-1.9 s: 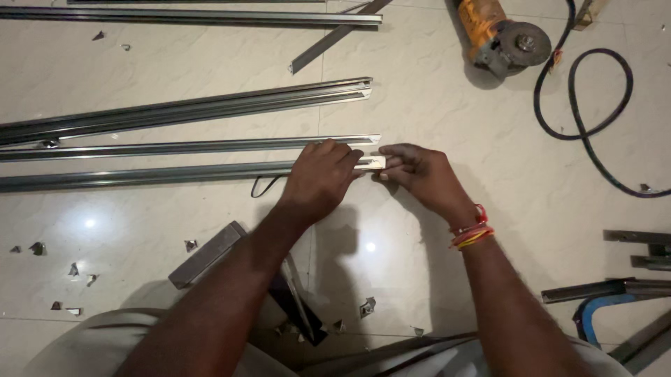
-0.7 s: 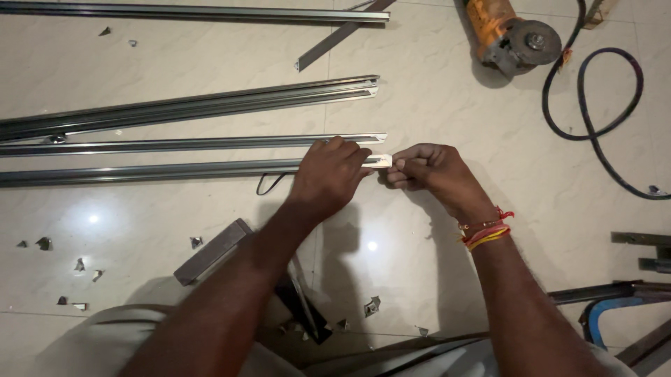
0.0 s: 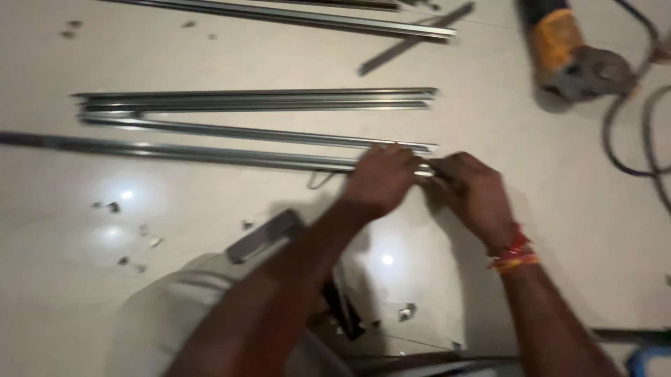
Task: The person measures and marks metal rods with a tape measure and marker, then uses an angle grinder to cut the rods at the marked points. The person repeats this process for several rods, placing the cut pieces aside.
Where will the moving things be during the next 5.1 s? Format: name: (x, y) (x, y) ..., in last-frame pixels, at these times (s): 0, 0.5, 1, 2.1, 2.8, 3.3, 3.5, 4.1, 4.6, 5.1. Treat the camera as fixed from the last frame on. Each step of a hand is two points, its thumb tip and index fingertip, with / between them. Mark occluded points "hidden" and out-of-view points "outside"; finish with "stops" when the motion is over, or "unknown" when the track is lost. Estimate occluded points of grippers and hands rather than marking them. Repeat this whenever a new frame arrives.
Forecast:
long metal strip: (52, 141) outside outside outside (16, 145) (18, 148) (14, 149) hidden hidden hidden
pen with green end: (341, 297) (341, 297) (341, 297) (341, 297) (341, 297) (341, 297) (341, 297) (394, 266) (500, 177) (489, 192)
left hand: (418, 181)/(418, 164) (280, 170)/(273, 126) (195, 158)/(198, 151) (280, 167)/(265, 149) (416, 181)/(415, 169) stops
right hand: (432, 181)/(431, 163) (430, 181)/(433, 160) (430, 180)/(435, 164) (428, 182)/(429, 165) (429, 180)/(432, 164) (433, 230)/(433, 226) (360, 274)/(372, 271) (401, 286)/(395, 279) (482, 168)/(474, 165) (463, 183)/(462, 173)

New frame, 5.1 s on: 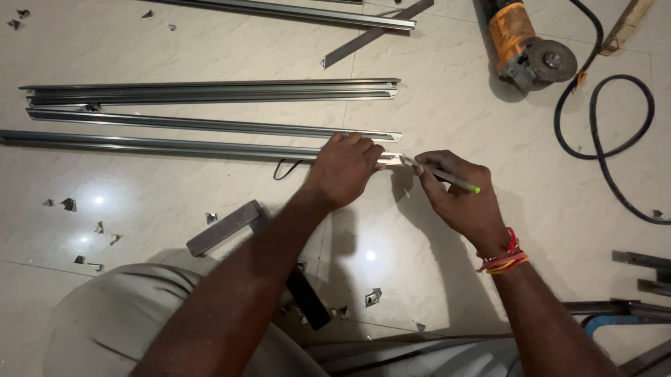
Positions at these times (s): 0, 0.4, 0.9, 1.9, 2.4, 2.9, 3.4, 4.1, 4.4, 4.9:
mitred metal channel: (199, 148) (198, 148) (199, 148) (200, 148) (199, 148) (198, 150) (205, 152) (198, 123) (199, 129) (197, 138)
mitred metal channel: (213, 125) (213, 125) (213, 125) (213, 125) (213, 125) (213, 125) (200, 111) (210, 109) stops
pen with green end: (442, 175) (440, 174) (445, 168) (446, 179) (443, 179) (453, 151) (396, 78) (403, 148) (406, 182) (411, 183)
blue tape measure: (331, 154) (331, 154) (331, 154) (331, 154) (331, 154) (331, 154) (331, 154) (355, 159) (364, 161) (380, 164)
left hand: (382, 167)/(378, 155) (382, 168)/(377, 155) (381, 167)/(376, 156) (381, 167)/(377, 155) (382, 166)/(377, 155) (380, 168)/(379, 158) (377, 171)/(376, 155) (384, 137)/(381, 130) (380, 143)/(381, 135) (380, 156)/(375, 149)
right hand: (419, 167)/(418, 158) (418, 167)/(416, 161) (424, 165)/(421, 159) (426, 173)/(421, 165) (426, 173)/(420, 163) (446, 154)/(440, 164) (382, 84)/(371, 92) (395, 163)/(402, 137) (331, 169)/(338, 145) (370, 188)/(394, 156)

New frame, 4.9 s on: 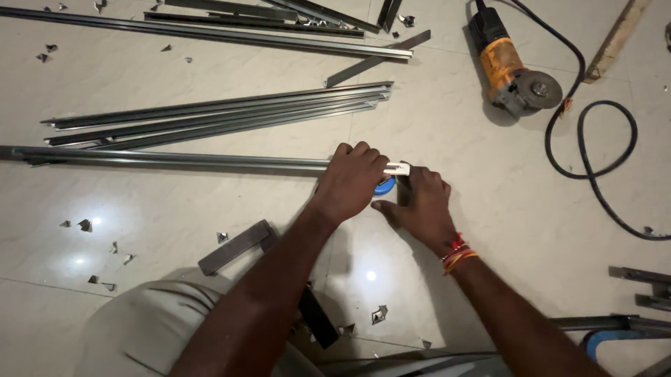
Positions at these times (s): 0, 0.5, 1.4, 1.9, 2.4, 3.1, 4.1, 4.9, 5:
orange angle grinder: (504, 65) (504, 65) (504, 65) (503, 73) (579, 108) outside (554, 214) stops
long metal strip: (8, 153) (207, 161) stops
mitred metal channel: (210, 161) (208, 159) (217, 201) stops
pen with green end: (414, 203) (419, 205) (419, 205) (419, 205) (419, 205) (419, 205) (419, 205) (432, 222) (427, 223)
left hand: (383, 177)/(379, 171) (379, 159)/(377, 149) (464, 88)/(489, 64) (495, 67)/(511, 58) (567, 116)/(582, 82) outside/(667, 353) (525, 341)/(531, 263) (436, 221)/(424, 219) (434, 229)/(420, 231)
right hand: (375, 207)/(397, 177) (401, 214)/(426, 175) (450, 247)/(450, 242) (449, 223)/(445, 219) (528, 217)/(514, 209) (666, 349)/(669, 285) (551, 213)/(518, 213) (558, 208)/(532, 208) (559, 208)/(534, 205)

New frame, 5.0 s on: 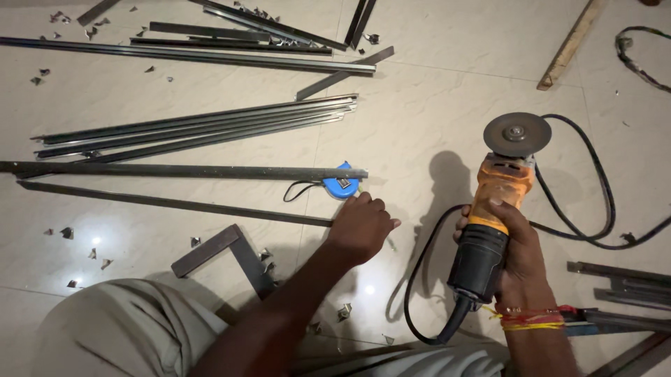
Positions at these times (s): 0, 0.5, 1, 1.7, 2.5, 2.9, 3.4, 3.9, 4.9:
orange angle grinder: (498, 205) (494, 206) (494, 206) (478, 208) (437, 208) (429, 214) (423, 214) stops
long metal strip: (185, 171) (185, 171) (185, 171) (185, 172) (195, 185) (199, 187) stops
mitred metal channel: (183, 205) (175, 202) (168, 203) (170, 208) stops
pen with green end: (392, 225) (371, 234) stops
blue tape measure: (341, 182) (341, 180) (339, 181) (335, 205) stops
left hand: (393, 228)/(382, 231) (358, 188)/(316, 181) (353, 186)/(318, 179) (333, 170)/(319, 160) (333, 183)/(321, 190) (336, 183)/(318, 195) (324, 179)/(317, 198) stops
right hand: (494, 202)/(477, 201) (488, 202)/(473, 198) (487, 203)/(474, 200) (464, 211)/(460, 208) (417, 221)/(434, 205) (409, 227)/(425, 210) (401, 226)/(419, 210) (399, 228)/(418, 209) (398, 231)/(417, 207)

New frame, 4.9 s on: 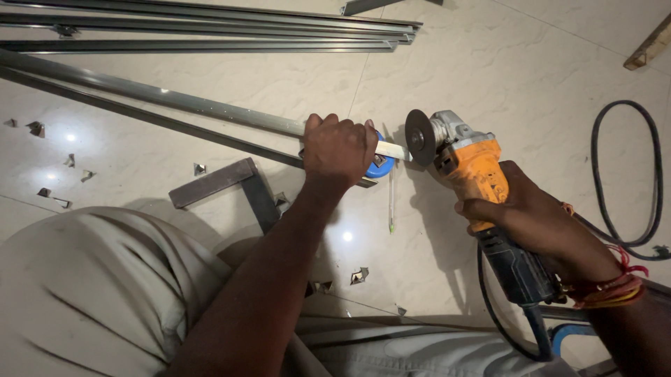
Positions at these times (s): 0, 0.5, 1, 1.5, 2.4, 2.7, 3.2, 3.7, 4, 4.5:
long metal strip: (206, 107) (204, 105) (202, 105) (201, 105) (198, 105) (198, 105) (198, 104) (193, 103) stops

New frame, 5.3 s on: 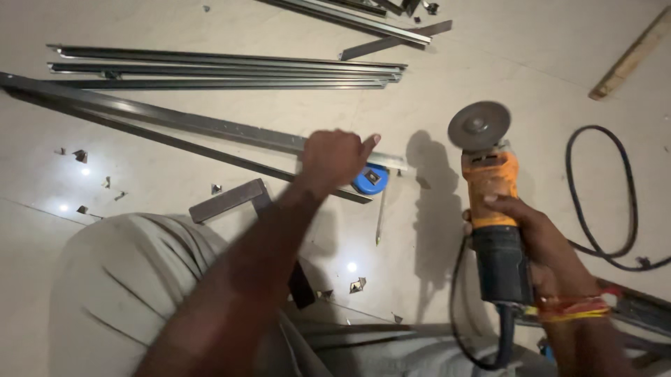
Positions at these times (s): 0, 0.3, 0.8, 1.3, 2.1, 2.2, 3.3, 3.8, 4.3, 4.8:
orange angle grinder: (493, 204) (499, 210) (501, 218) (492, 223) (485, 231) (488, 235) (480, 243) stops
long metal strip: (204, 126) (200, 129) (220, 133) (256, 114) (245, 133) (240, 135) stops
left hand: (378, 141)/(349, 164) (373, 157)/(353, 159) (375, 179)/(359, 152) (387, 154)/(359, 136) (385, 177)/(353, 155) (390, 178)/(354, 157) (383, 174)/(352, 158) stops
right hand: (488, 199)/(473, 202) (501, 205)/(476, 209) (497, 217)/(479, 216) (493, 226)/(469, 223) (491, 236)/(463, 230) (493, 242)/(463, 233) (484, 247)/(456, 231) stops

